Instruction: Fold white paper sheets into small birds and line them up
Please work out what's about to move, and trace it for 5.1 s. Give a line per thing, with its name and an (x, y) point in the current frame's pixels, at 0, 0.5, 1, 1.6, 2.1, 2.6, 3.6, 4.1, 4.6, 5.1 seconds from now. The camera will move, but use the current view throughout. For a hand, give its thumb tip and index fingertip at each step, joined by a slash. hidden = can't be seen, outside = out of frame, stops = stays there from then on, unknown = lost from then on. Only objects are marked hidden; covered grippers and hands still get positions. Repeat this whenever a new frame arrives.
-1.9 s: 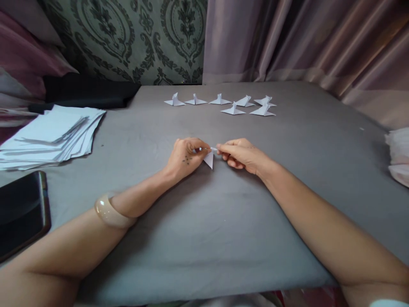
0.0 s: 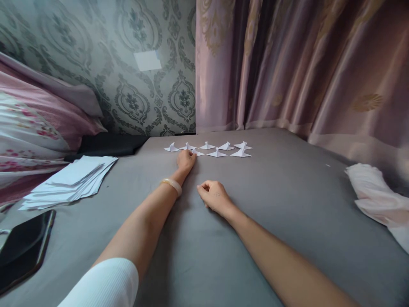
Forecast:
small white paper sheet: (75, 172) (75, 172) (75, 172) (75, 172) (75, 172) (75, 172) (76, 169) (74, 168) (95, 155) (120, 139)
left hand: (195, 155)/(194, 156) (196, 156)/(192, 155) (195, 155)/(193, 155) (184, 163)/(186, 160) (127, 164)/(131, 163) (76, 165)/(79, 160) (87, 178)/(75, 173) (85, 172)/(75, 170) unknown

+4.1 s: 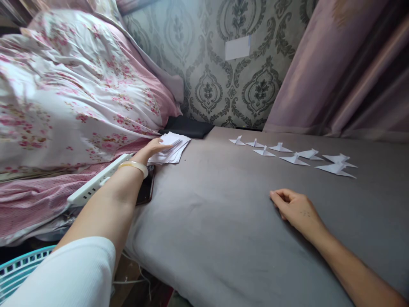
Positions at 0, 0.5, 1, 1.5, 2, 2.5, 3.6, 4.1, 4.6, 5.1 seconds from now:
small white paper sheet: (169, 141) (188, 135) (217, 125) (272, 193) (265, 187) (266, 188) (266, 191) stops
right hand: (271, 194)/(272, 201) (270, 194)/(272, 201) (270, 191)/(271, 199) (282, 190)/(280, 193) (283, 200)/(275, 188) (279, 198)/(275, 197) (279, 198)/(286, 207) stops

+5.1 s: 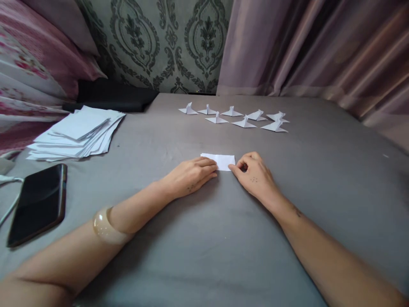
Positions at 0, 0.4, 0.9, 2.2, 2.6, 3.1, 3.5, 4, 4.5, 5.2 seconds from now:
left hand: (216, 174)/(219, 173) (212, 175)/(200, 176) (218, 172)/(217, 166) (212, 171)/(220, 167) (214, 171)/(218, 172) (218, 164)/(212, 170) (216, 166)/(211, 167) (217, 174)/(218, 171) (217, 178)/(211, 180) (217, 175)/(218, 167)
right hand: (231, 166)/(238, 171) (234, 166)/(239, 169) (242, 164)/(239, 165) (234, 165)/(228, 162) (239, 175)/(229, 174) (227, 162)/(232, 171) (227, 163)/(232, 170) (227, 165)/(235, 166) (228, 165)/(233, 160) (231, 165)/(224, 153)

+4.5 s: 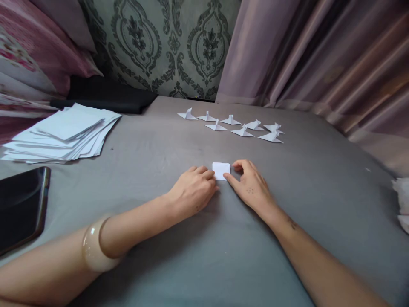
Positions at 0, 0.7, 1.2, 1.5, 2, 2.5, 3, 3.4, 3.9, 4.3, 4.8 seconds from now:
left hand: (217, 188)/(210, 189) (217, 184)/(218, 175) (216, 180)/(220, 179) (219, 182)/(218, 180) (214, 174)/(213, 177) (214, 173)/(210, 178) (215, 175)/(208, 179) (212, 174)/(208, 175) (212, 180)/(220, 181) (205, 183)/(213, 185) (200, 173)/(209, 176)
right hand: (227, 174)/(232, 168) (230, 174)/(223, 162) (229, 182)/(225, 175) (230, 186)/(224, 174) (229, 179)/(225, 180) (228, 174)/(232, 182) (227, 173)/(232, 182) (226, 175)/(233, 179) (232, 176)/(235, 179) (223, 176)/(232, 176) (229, 179)/(229, 173)

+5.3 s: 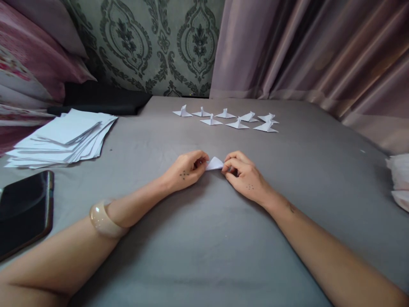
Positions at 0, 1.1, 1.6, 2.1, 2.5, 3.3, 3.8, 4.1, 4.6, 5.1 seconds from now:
small white paper sheet: (215, 164) (218, 170) (216, 169) (217, 158) (212, 159) (213, 166) (212, 165) (214, 165) (222, 172) (214, 166)
left hand: (206, 165)/(209, 165) (208, 169)/(210, 167) (209, 169)/(212, 165) (213, 160)/(213, 165) (210, 155)/(212, 158) (214, 160)/(214, 160) (212, 158)/(213, 158) (213, 159)/(214, 157) (230, 182)/(228, 167) (213, 159)/(210, 154)
right hand: (229, 172)/(226, 175) (220, 175)/(223, 165) (222, 173)/(221, 170) (224, 166)/(223, 154) (220, 167)/(218, 164) (231, 156)/(226, 165) (229, 162)/(225, 166) (225, 167)/(222, 168) (219, 171)/(224, 171) (222, 165)/(228, 154)

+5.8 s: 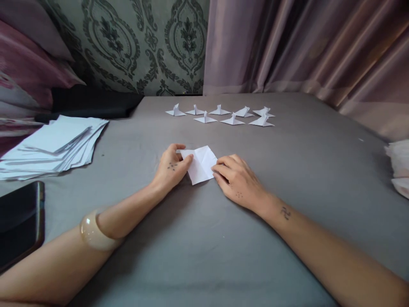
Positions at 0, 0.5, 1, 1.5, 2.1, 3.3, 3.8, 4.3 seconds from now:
left hand: (193, 156)/(185, 148) (213, 182)/(207, 171) (205, 168)/(201, 172) (207, 171)/(205, 173) (206, 169)/(204, 173) (208, 171)/(206, 173) (207, 169)/(202, 167) (208, 172)/(202, 167)
right hand: (217, 174)/(212, 175) (217, 176)/(214, 171) (222, 170)/(221, 173) (221, 171)/(221, 173) (223, 169)/(223, 174) (225, 172)/(220, 172) (224, 169)/(224, 171) (225, 176)/(211, 177)

